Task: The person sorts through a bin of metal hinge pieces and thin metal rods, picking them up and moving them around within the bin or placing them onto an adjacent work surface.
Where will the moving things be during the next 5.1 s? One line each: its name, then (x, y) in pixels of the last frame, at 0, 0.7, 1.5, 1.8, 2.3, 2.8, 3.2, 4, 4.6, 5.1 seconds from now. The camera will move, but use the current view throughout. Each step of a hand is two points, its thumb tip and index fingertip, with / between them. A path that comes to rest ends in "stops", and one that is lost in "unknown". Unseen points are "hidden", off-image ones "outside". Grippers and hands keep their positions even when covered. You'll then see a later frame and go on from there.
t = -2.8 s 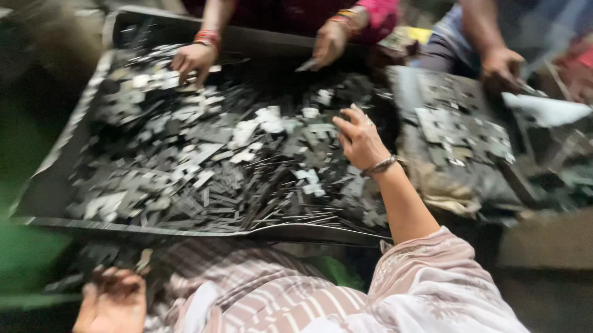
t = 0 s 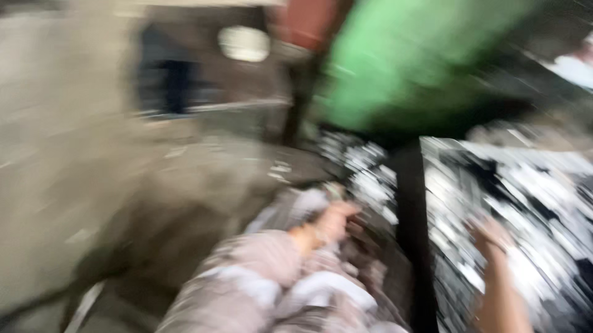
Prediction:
U-shaped bent metal rod: hidden hidden (455, 184) (446, 214) (515, 310) (531, 291) (498, 304) outside outside outside
left hand: (355, 207)/(360, 212) (342, 188)/(347, 189) (346, 192)/(352, 193) (350, 193)/(356, 194) (362, 187)/(367, 184) (484, 276)/(503, 254) (479, 289)/(509, 245) (480, 279)/(485, 243) (475, 272)/(481, 242) (466, 271)/(463, 242)
right hand: (453, 217)/(458, 203) outside/(487, 314) (437, 205)/(451, 203) (451, 258)/(459, 238) outside (503, 296)/(515, 304) outside outside outside outside

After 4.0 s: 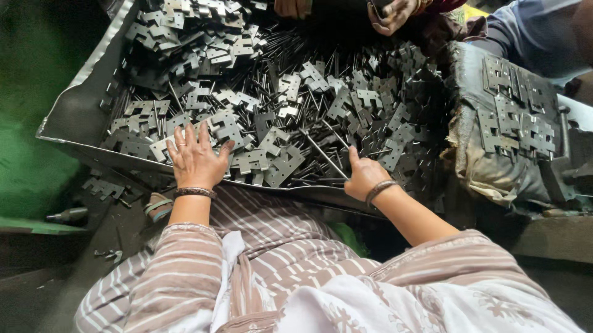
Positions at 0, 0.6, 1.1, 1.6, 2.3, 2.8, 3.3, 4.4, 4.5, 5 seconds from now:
U-shaped bent metal rod: (329, 150) (332, 141) (392, 143) (340, 163) (379, 118) (415, 121) (391, 131) (411, 104) (388, 95) (391, 102)
left hand: (232, 143)/(201, 121) (228, 141)/(201, 121) (230, 144)/(205, 133) (229, 147)/(205, 138) (229, 152)/(206, 138) (225, 156)/(202, 144) (223, 155)/(201, 143) (226, 154)/(206, 142) stops
right hand: (351, 181)/(355, 145) (352, 171)/(362, 139) (397, 165)/(408, 157) (327, 169)/(333, 154) (366, 113)/(354, 107) (411, 118)/(421, 117) (389, 121)/(401, 119) (404, 100)/(404, 111) (384, 90)/(384, 99) (386, 109)/(398, 99)

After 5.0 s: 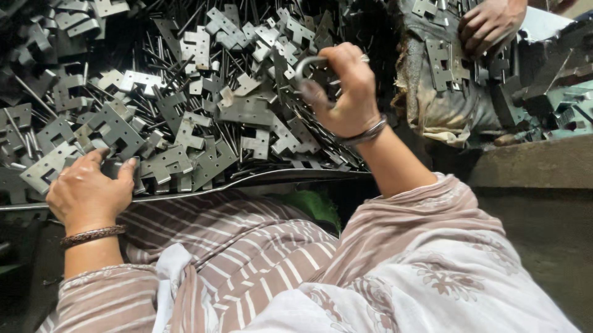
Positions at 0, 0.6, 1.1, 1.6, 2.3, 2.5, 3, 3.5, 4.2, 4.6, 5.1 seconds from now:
U-shaped bent metal rod: (313, 72) (366, 26) (208, 109) (89, 104) stops
steel hinge leaf: hidden hidden hidden hidden (295, 130) (313, 117) (292, 77) (265, 115) (216, 183) (252, 145) (459, 43)
steel hinge leaf: hidden hidden hidden (216, 163) (192, 144) (190, 147) (180, 154) (85, 180) (202, 181) (243, 144) (451, 41)
left hand: (132, 164)/(102, 153) (134, 162)/(105, 153) (117, 163)/(59, 132) (99, 153)/(41, 118) (223, 185)/(227, 161) (221, 184)/(221, 157) (175, 149)/(171, 146) (114, 193)/(84, 156) (170, 162)/(205, 163) (205, 173)/(172, 148) (178, 164)/(166, 156)
right hand: (308, 84)/(322, 65) (360, 25)/(343, 44) (200, 114)/(183, 96) (253, 108)/(248, 79) (303, 121)/(304, 107) (324, 100)/(319, 94) (293, 89)/(287, 65) (281, 93)/(280, 86) (224, 198)/(208, 166) (268, 150)/(253, 129) (451, 70)/(469, 43)

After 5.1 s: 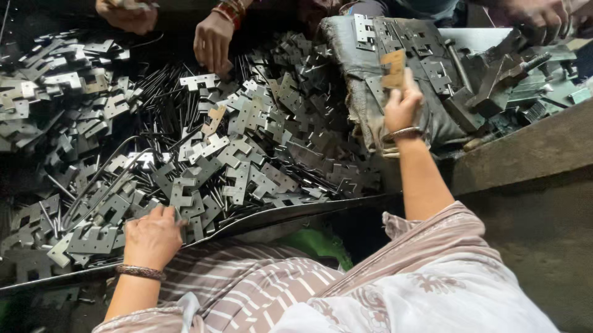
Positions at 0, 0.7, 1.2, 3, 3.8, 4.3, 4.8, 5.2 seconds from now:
steel hinge leaf: (183, 220) (121, 236) hidden (223, 181) (429, 89) hidden hidden hidden
steel hinge leaf: hidden (234, 192) (232, 194) (233, 173) (433, 87) hidden hidden hidden
steel hinge leaf: hidden hidden hidden hidden (177, 201) (200, 183) (227, 174) (122, 217)
left hand: (180, 221)/(169, 216) (64, 223)/(84, 205) (225, 210)/(217, 209) (203, 208)/(201, 188) (183, 211)/(173, 206) (210, 186)/(208, 183) (230, 180)/(220, 177) (135, 200)/(137, 194)
right hand: (398, 92)/(404, 69) (278, 164)/(260, 148) (255, 199)/(229, 183) (254, 179)/(240, 163) (434, 92)/(437, 84) (250, 164)/(225, 154) (255, 169)/(236, 152) (242, 155)/(239, 142)

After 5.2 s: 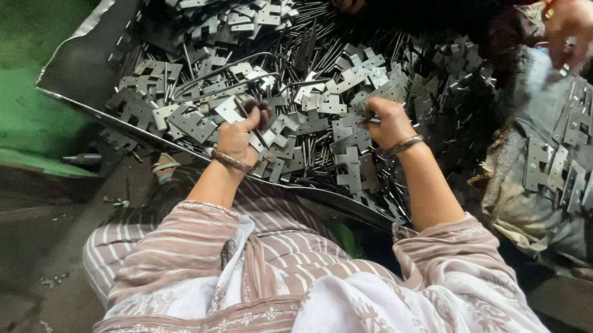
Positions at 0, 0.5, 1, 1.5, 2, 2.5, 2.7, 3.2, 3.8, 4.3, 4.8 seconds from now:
steel hinge leaf: (236, 116) (304, 141) (580, 118) hidden hidden hidden hidden hidden hidden hidden hidden
steel hinge leaf: (367, 119) (314, 146) (586, 120) hidden hidden hidden hidden hidden hidden hidden hidden
steel hinge leaf: hidden hidden (291, 129) (261, 119) (308, 150) (323, 147) (284, 123) (342, 150) outside hidden hidden
steel hinge leaf: hidden hidden hidden hidden (326, 117) (397, 130) (403, 132) (354, 146) outside hidden hidden
steel hinge leaf: hidden hidden hidden hidden hidden hidden hidden (280, 109) (280, 109) (287, 104) (270, 96)
left hand: (254, 108)/(258, 103) (301, 147)/(314, 139) (295, 149)/(274, 119) (272, 124)/(267, 109) (308, 157)/(311, 145) (319, 146)/(328, 141) (298, 106)/(306, 106) (356, 162)/(338, 134) (290, 158)/(291, 138) (289, 125)/(300, 120) (292, 128)/(292, 85)
right hand: (358, 124)/(365, 111) (321, 167)/(319, 137) (563, 150)/(588, 125) (380, 127)/(381, 109) (328, 123)/(327, 115) (404, 134)/(412, 119) (413, 124)/(411, 114) (364, 162)/(361, 136) outside (503, 136)/(509, 122) (348, 177)/(359, 142)

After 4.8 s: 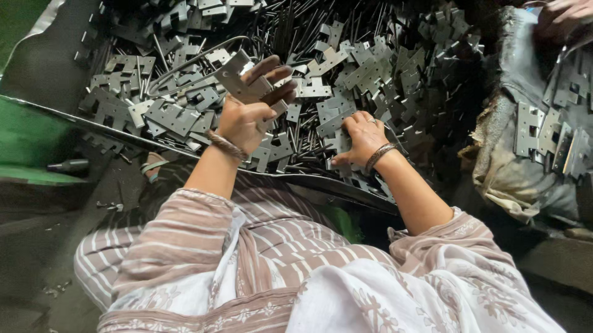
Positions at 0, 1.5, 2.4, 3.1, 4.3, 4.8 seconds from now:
steel hinge leaf: (246, 85) (348, 136) hidden hidden hidden hidden
steel hinge leaf: (339, 150) (360, 132) hidden hidden hidden hidden
steel hinge leaf: hidden hidden (264, 109) (327, 158) (319, 164) (342, 133)
steel hinge leaf: hidden hidden hidden (382, 132) (340, 153) (353, 132)
left hand: (272, 118)/(270, 72) (360, 142)/(345, 125) (251, 91)/(259, 92) (320, 153)/(322, 153) (317, 133)/(335, 133) (316, 132)/(314, 127)
right hand: (336, 164)/(346, 127) (372, 144)/(371, 118) (474, 107)/(485, 92) (404, 133)/(407, 126) (356, 167)/(339, 158) (360, 148)/(360, 122)

